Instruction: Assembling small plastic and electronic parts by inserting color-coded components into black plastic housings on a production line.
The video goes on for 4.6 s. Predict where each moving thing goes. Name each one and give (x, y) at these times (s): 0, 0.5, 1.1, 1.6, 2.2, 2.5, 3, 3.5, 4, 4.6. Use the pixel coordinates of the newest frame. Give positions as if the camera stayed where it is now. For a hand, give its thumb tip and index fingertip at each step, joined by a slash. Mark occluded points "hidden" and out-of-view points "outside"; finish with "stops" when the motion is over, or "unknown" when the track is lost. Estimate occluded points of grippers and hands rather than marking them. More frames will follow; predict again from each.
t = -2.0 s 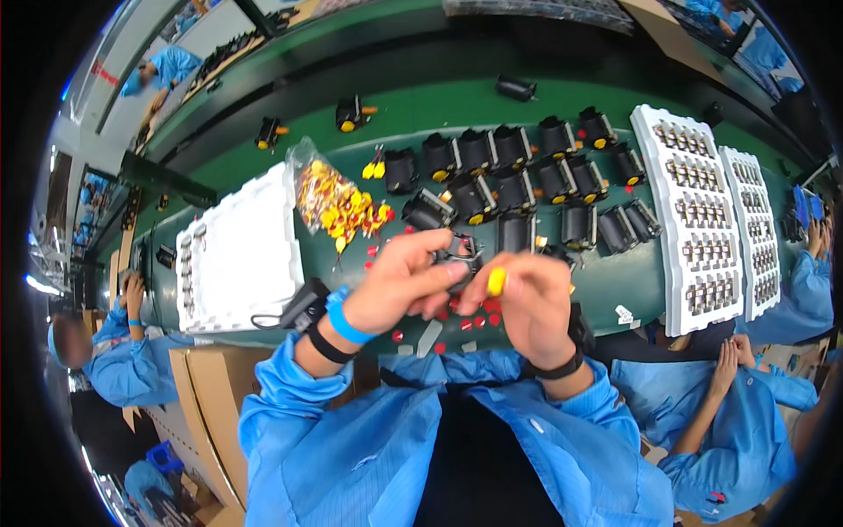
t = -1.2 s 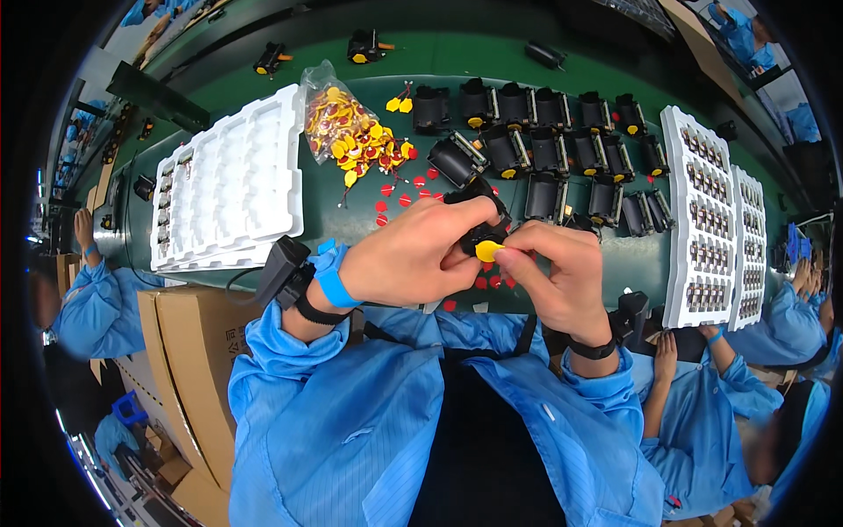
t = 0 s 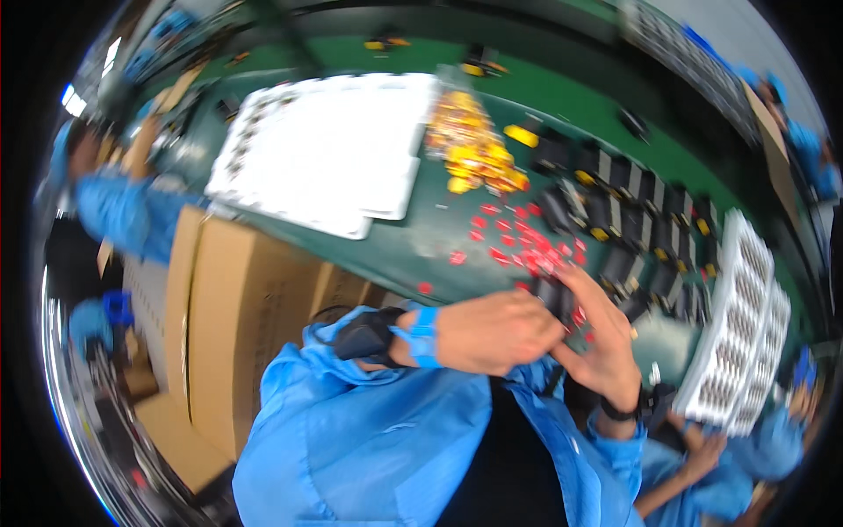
black plastic housing: (553, 300) (581, 335) (581, 335) (581, 335) (483, 249) (489, 253) (472, 243) (479, 247) (479, 255) (495, 268)
black and metal printer mechanism: hidden (397, 95) (424, 158) (508, 321) (526, 252) (518, 251) (504, 245) (501, 242) (509, 245) (517, 256)
left hand: (514, 352)/(539, 336) (388, 95)/(394, 87) (399, 195)/(421, 172) (480, 334)/(502, 313) (462, 289)/(483, 211) (462, 293)/(490, 213) (468, 281)/(480, 193) (471, 289)/(470, 205) (484, 252)/(486, 212) (493, 270)/(503, 234)
right hand: (557, 342)/(564, 277) (589, 381)/(612, 345) (554, 344)/(567, 300) (501, 351)/(504, 282) (519, 294)/(533, 219) (517, 293)/(522, 221) (512, 283)/(496, 204) (547, 254)/(567, 195) (510, 255)/(507, 250) (511, 272)/(522, 262)

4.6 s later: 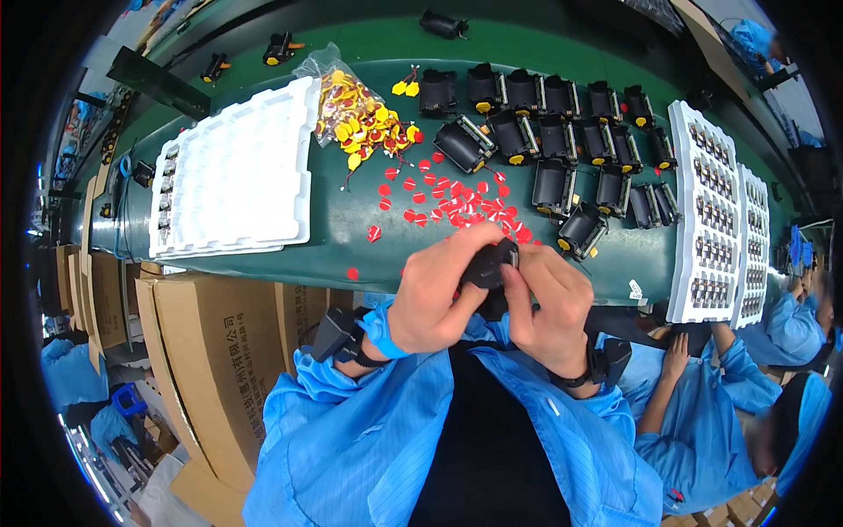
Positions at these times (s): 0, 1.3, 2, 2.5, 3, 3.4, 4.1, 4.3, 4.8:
black plastic housing: (489, 270) (714, 225) stops
yellow disc with wires: hidden hidden (596, 396) (594, 372) (598, 378) (591, 385) (613, 372) (611, 373) (618, 380)
left hand: (487, 271)/(496, 235) (475, 206)/(468, 201) (585, 400)/(595, 408) (588, 393)/(583, 382) (590, 388)/(587, 391) (579, 389)/(581, 387) (601, 374)/(605, 369) (599, 374)/(604, 374) (583, 351)/(586, 349)
right hand: (506, 273)/(516, 263) (634, 290)/(633, 286) (612, 377)/(601, 383) (599, 378)/(594, 376) (603, 375)/(600, 387) (604, 385)/(591, 392) (626, 374)/(609, 383) (622, 375)/(605, 383) (627, 383)/(613, 389)

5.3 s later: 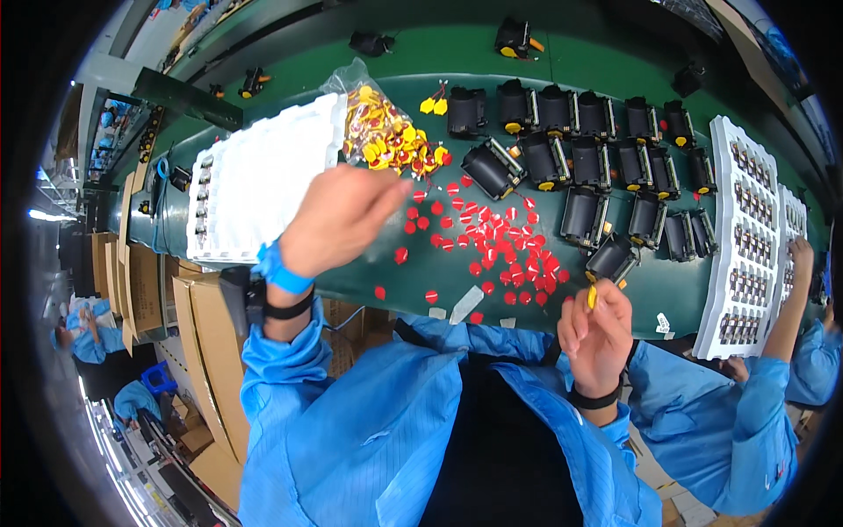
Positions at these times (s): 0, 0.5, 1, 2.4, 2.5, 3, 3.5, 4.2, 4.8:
black plastic housing: (370, 43) (368, 49) (495, 232) (483, 325) (487, 314) (500, 252) (451, 244) stops
yellow disc with wires: (591, 296) (588, 315) (529, 305) (485, 357) hidden hidden hidden hidden hidden
black and metal printer mechanism: hidden hidden hidden hidden hidden (195, 238) (195, 238) (207, 218) (198, 234)
left hand: (405, 190)/(386, 198) (355, 53)/(356, 44) (482, 254)/(499, 225) (481, 365)/(480, 350) (479, 349)/(480, 339) (485, 291)/(483, 264) (404, 272)/(389, 238) (212, 228)/(214, 209) (198, 247)/(200, 229)
right hand: (605, 296)/(591, 312) (599, 318)/(590, 327) (537, 305)/(531, 307) (489, 358)/(505, 288) (489, 346)/(510, 283) (568, 309)/(572, 270) (515, 285)/(507, 267) (523, 294)/(515, 281) (505, 305)/(495, 295)

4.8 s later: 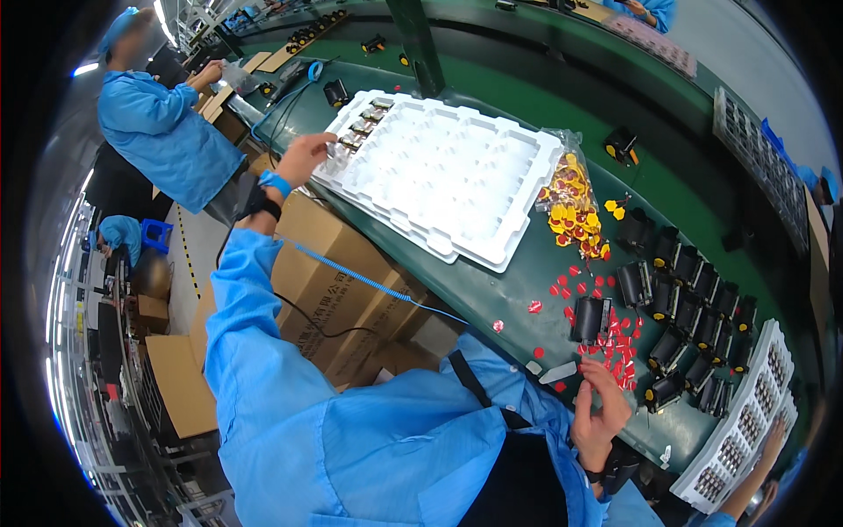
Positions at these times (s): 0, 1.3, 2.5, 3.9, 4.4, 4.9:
black plastic housing: (590, 319) (615, 350) (625, 372) (619, 388) (624, 382) (615, 383)
black and metal printer mechanism: (332, 150) (641, 376) (642, 384) hidden (639, 377) (633, 380)
left hand: (323, 160)/(337, 147) (580, 369)/(632, 323) (599, 393)/(648, 339) (575, 408)/(622, 366) (599, 399)/(637, 352) (613, 383)/(630, 356)
right hand: (588, 384)/(588, 374) (605, 413)/(652, 362) (609, 410)/(643, 365) (567, 438)/(638, 357) (631, 388)/(648, 364) (623, 391)/(639, 373)

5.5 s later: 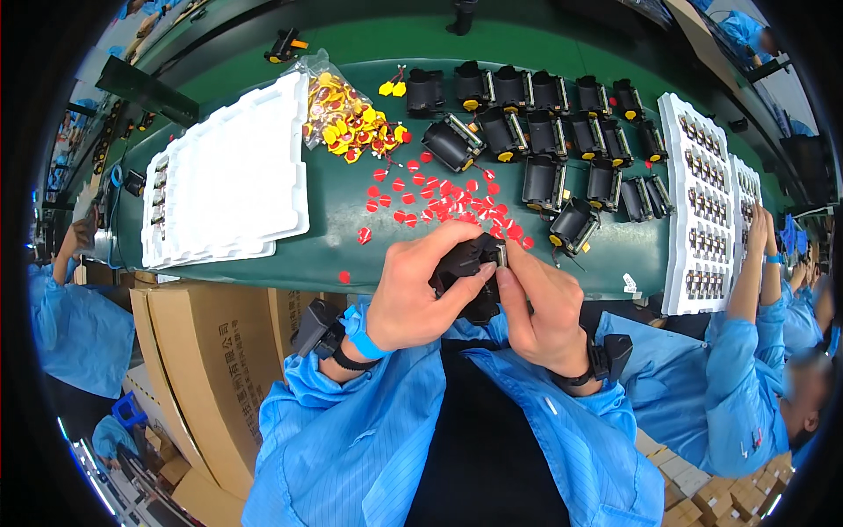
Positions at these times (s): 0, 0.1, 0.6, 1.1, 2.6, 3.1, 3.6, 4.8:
black plastic housing: (470, 274) (469, 275) (461, 266) (513, 16) (500, 15) stops
yellow disc with wires: hidden hidden hidden hidden hidden (457, 256) (487, 278) (584, 264)
left hand: (481, 269)/(482, 233) (475, 273)/(480, 237) (465, 261)/(474, 204) (380, 207)/(330, 148) (358, 181)/(351, 181) (466, 264)/(470, 233) (486, 287)/(491, 258) (395, 220)/(388, 213)
right hand: (503, 273)/(505, 241) (500, 276)/(505, 243) (490, 276)/(498, 266) (532, 21)/(546, 27) (515, 284)/(513, 284) (474, 252)/(474, 246) (498, 270)/(495, 270) (600, 260)/(589, 269)

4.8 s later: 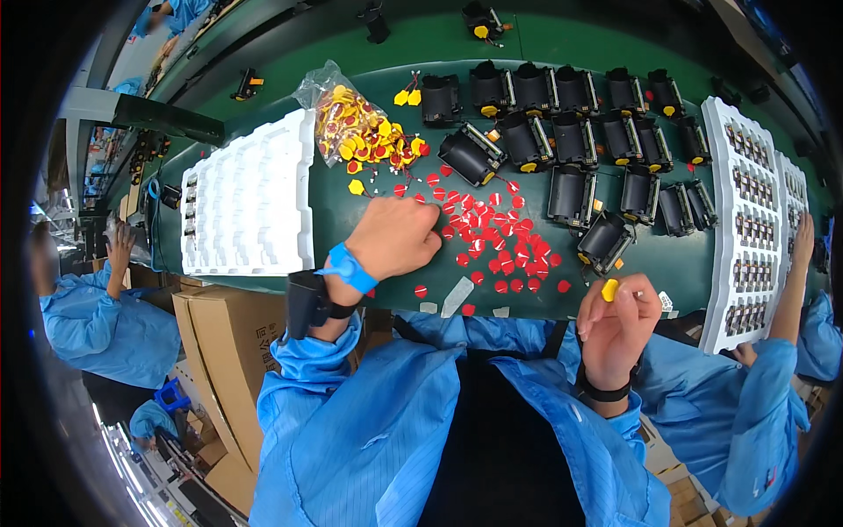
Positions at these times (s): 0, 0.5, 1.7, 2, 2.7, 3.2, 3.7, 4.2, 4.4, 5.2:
black plastic housing: (375, 22) (375, 22) (477, 234) (487, 229) (504, 248) (483, 275) (459, 242) stops
yellow disc with wires: (610, 290) (561, 304) (517, 255) (502, 258) (520, 291) hidden hidden hidden hidden hidden
black and metal printer mechanism: hidden hidden hidden hidden hidden (187, 239) (187, 239) (195, 226) (193, 227) (457, 338)
left hand: (421, 234)/(415, 227) (403, 176)/(431, 159) (499, 268)/(495, 226) (491, 281)/(486, 251) (508, 300)/(504, 288) (480, 322)/(482, 303) (188, 236)/(189, 227) (206, 231)/(207, 214) (203, 230)/(205, 213) (447, 350)/(460, 336)
right hand: (628, 288)/(616, 295) (569, 302)/(571, 302) (530, 248)/(530, 243) (509, 255)/(519, 251) (510, 307)/(516, 189) (488, 318)/(486, 212) (495, 271)/(469, 207) (496, 274)/(484, 235) (493, 278)/(482, 249) (475, 376)/(453, 271)

